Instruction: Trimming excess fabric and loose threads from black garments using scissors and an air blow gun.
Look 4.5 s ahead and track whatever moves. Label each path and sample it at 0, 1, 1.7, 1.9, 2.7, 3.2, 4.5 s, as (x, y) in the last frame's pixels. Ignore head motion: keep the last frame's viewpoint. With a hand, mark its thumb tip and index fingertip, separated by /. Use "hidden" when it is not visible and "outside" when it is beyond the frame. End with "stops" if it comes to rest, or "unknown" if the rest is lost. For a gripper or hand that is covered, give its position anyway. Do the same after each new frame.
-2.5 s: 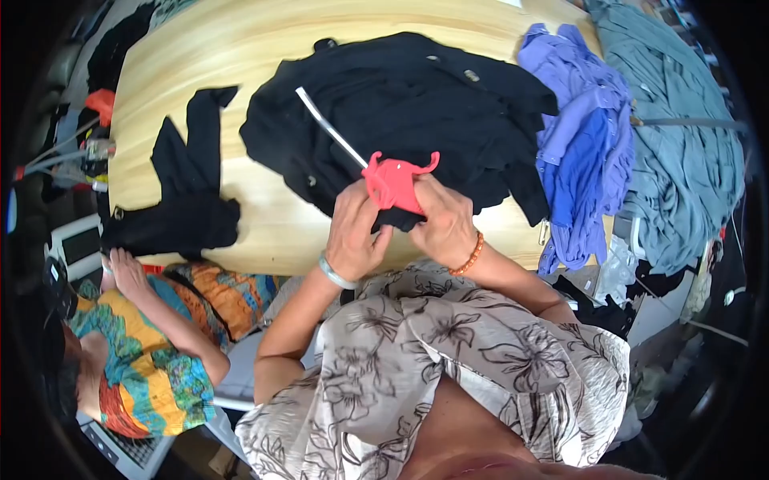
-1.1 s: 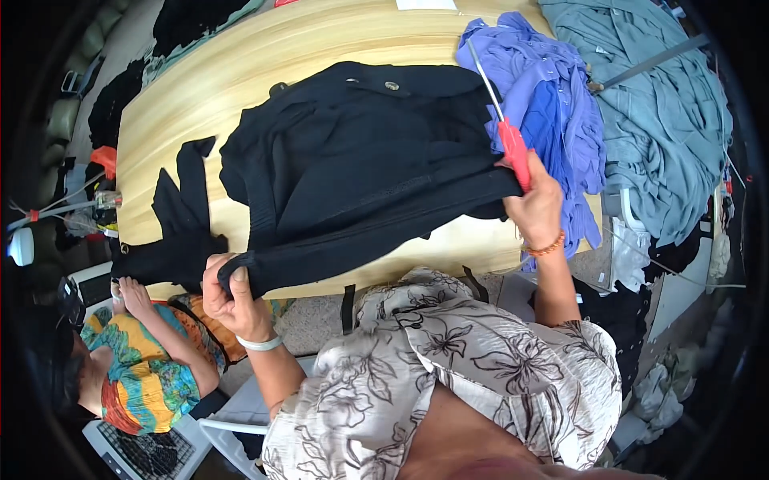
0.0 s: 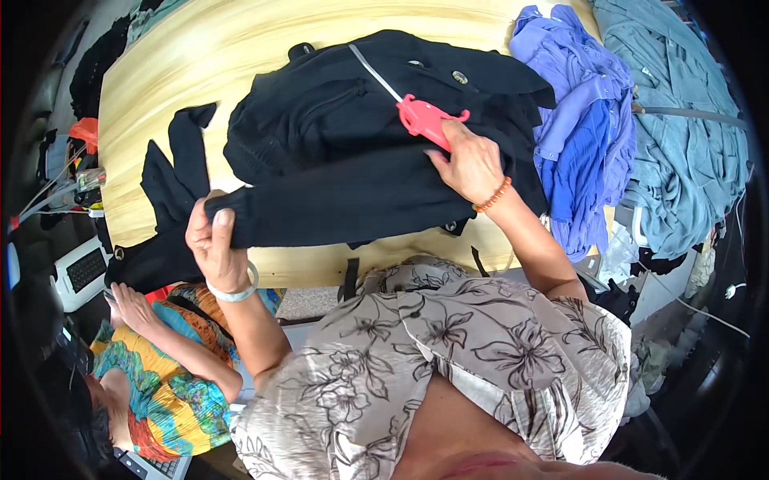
red air blow gun: (425, 121) (524, 85) (520, 139) (488, 141) (497, 150) (419, 151) (360, 179)
black buttoned garment: (373, 162) (389, 134) (374, 136) stops
left hand: (224, 213)/(225, 196) (278, 132)/(264, 119) (469, 126)/(468, 95) (466, 127)/(467, 96) (436, 131)/(427, 91) (350, 145)/(320, 112) (288, 141)/(282, 128)
right hand: (436, 153)/(446, 131) (525, 98)/(537, 98) (522, 155)/(530, 139) (493, 157)/(501, 136) (497, 165)/(497, 140) (427, 168)/(427, 142) (372, 193)/(381, 178)

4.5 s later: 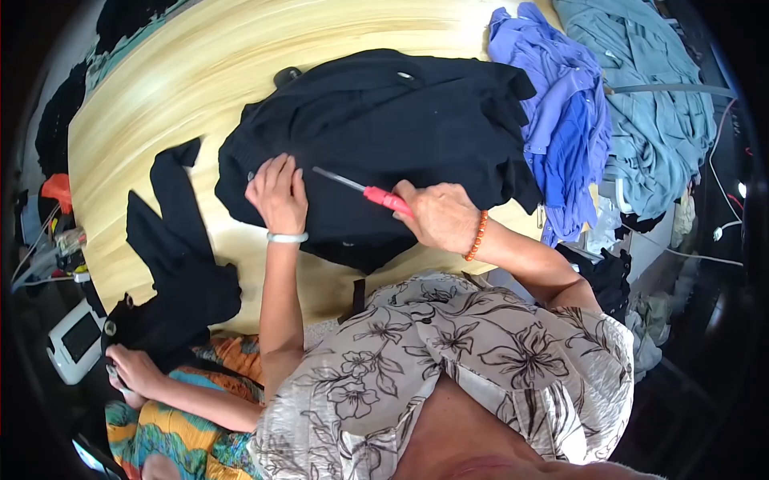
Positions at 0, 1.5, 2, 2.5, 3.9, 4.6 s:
red air blow gun: (387, 200) (464, 70) (635, 189) (643, 222) (498, 73) (470, 68)
black buttoned garment: (379, 156) (365, 162) (456, 228) (489, 277) (430, 246) (430, 246)
black buttoned garment: hidden hidden (358, 258) (358, 258) (373, 145) (379, 121)
left hand: (297, 169)/(289, 155) (251, 171)/(248, 161) (402, 389)/(399, 381) (399, 338)/(392, 328) (324, 203)/(322, 180) (292, 157)/(300, 128)
right hand: (401, 213)/(408, 197) (446, 86)/(460, 92) (615, 198)/(616, 194) (619, 227)/(623, 216) (481, 97)/(488, 95) (463, 90)/(471, 84)

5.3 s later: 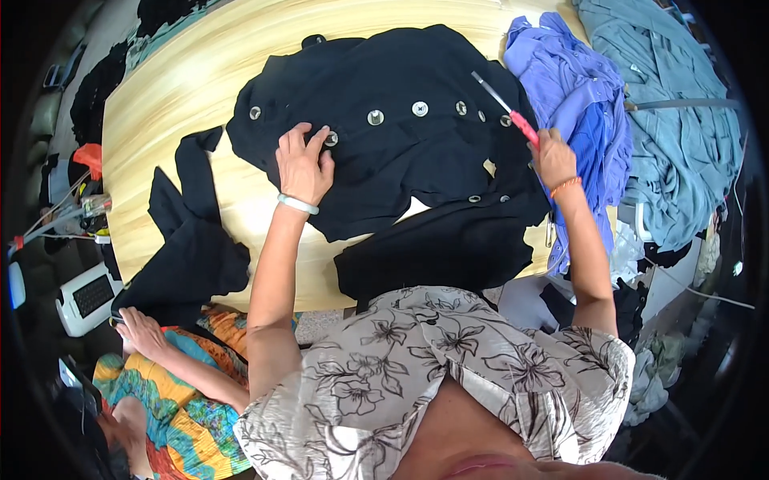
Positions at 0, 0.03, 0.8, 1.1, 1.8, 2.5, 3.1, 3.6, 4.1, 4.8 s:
red air blow gun: (525, 128) (520, 132) (449, 172) (449, 178) (489, 180) (514, 192) (540, 194) (519, 188) (424, 218) (577, 122)
black buttoned garment: (379, 126) (378, 128) (386, 121) (386, 121) (386, 121) (386, 121) (386, 121) (380, 140) (386, 148) (397, 124)
left hand: (325, 151)/(326, 127) (329, 151)/(328, 128) (363, 129)/(359, 109) (375, 129)/(370, 118) (433, 116)/(437, 102) (463, 127)/(464, 119) (499, 142)/(503, 124) (346, 226)/(342, 209) (360, 252)/(366, 231) (314, 173)/(311, 164)
right hand: (530, 143)/(540, 137) (528, 145)/(536, 138) (454, 186)/(457, 166) (455, 192)/(461, 175) (492, 191)/(495, 176) (517, 203)/(520, 197) (536, 200)/(538, 191) (509, 194)/(523, 202) (423, 253)/(434, 221) (568, 149)/(568, 132)

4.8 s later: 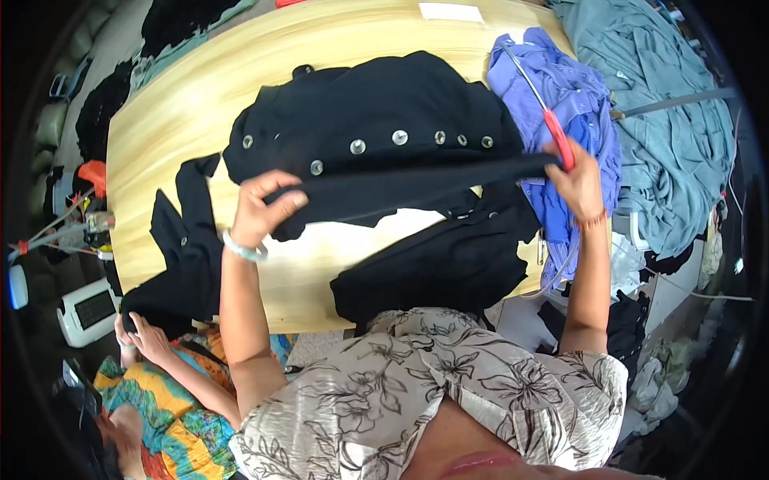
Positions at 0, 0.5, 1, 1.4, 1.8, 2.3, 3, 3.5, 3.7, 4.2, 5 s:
red air blow gun: (558, 136) (523, 149) (511, 158) (427, 161) (476, 160) (388, 171) (353, 209) (451, 159) (486, 187) (416, 250) (458, 268)
black buttoned garment: (384, 150) (391, 146) (370, 143) (370, 143) (370, 143) (370, 143) (370, 143) (370, 143) (371, 138) (389, 141) (371, 139)
left hand: (302, 198)/(299, 190) (416, 152)/(422, 124) (461, 141)/(465, 117) (459, 143)/(463, 120) (439, 151)/(441, 121) (305, 148)/(302, 130) (289, 162)/(279, 152) (287, 162)/(269, 147) (293, 157)/(276, 148) (338, 168)/(336, 146) (325, 173)/(319, 160)
right hand: (550, 164)/(549, 146) (523, 158)/(537, 160) (510, 168)/(518, 156) (436, 176)/(441, 155) (474, 173)/(476, 150) (392, 187)/(404, 167) (360, 223)/(370, 208) (448, 177)/(466, 169) (482, 199)/(491, 189) (428, 256)/(425, 242) (471, 272)/(466, 262)

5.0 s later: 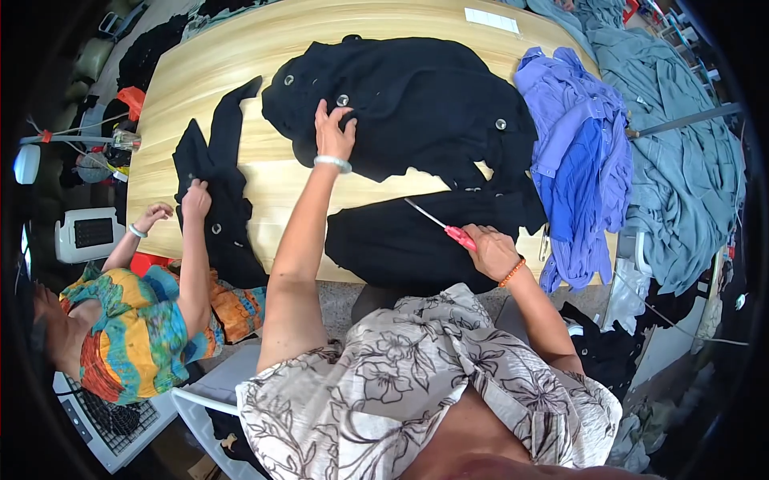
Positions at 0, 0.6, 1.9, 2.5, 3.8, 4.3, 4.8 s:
red air blow gun: (460, 238) (455, 237) hidden (576, 269) (502, 151) (481, 144) (445, 128)
black buttoned garment: (402, 110) (404, 111) (470, 326) (426, 244) stops
left hand: (355, 125)/(353, 112) (365, 107)/(347, 92) (243, 397)/(232, 382) (444, 260)/(449, 224) (449, 105)/(451, 100) (420, 89)/(424, 79) (393, 91)/(389, 86)
right hand: (472, 245)/(469, 234) (466, 244)/(463, 234) (512, 275)/(509, 262) (582, 278)/(589, 259) (499, 161)/(506, 155) (481, 152)/(488, 145) (447, 137)/(454, 128)

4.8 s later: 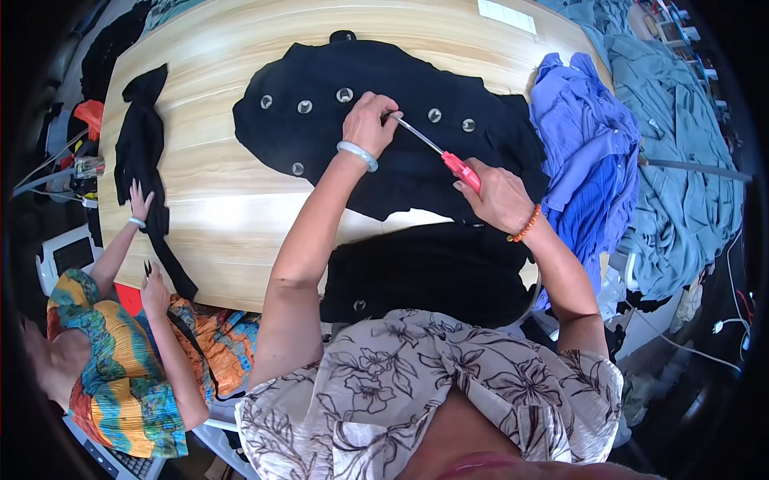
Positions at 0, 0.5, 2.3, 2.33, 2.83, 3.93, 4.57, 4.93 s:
red air blow gun: (460, 170) (421, 158) (408, 157) (407, 156) (535, 204) (529, 171) (484, 157) (457, 174)
black buttoned garment: (384, 132) (384, 132) (384, 132) (384, 132) (402, 163) (409, 143) stops
left hand: (394, 111)/(390, 106) (365, 112)/(353, 103) (285, 149)/(288, 138) (282, 149)/(286, 138) (280, 253)/(279, 244) (465, 147)/(478, 120) (462, 150)/(475, 123) (460, 150)/(474, 121)
right hand: (462, 183)/(469, 170) (423, 170)/(433, 157) (416, 169)/(423, 153) (418, 166)/(423, 153) (532, 216)/(536, 190) (522, 180)/(535, 172) (474, 176)/(492, 166) (453, 190)/(470, 175)

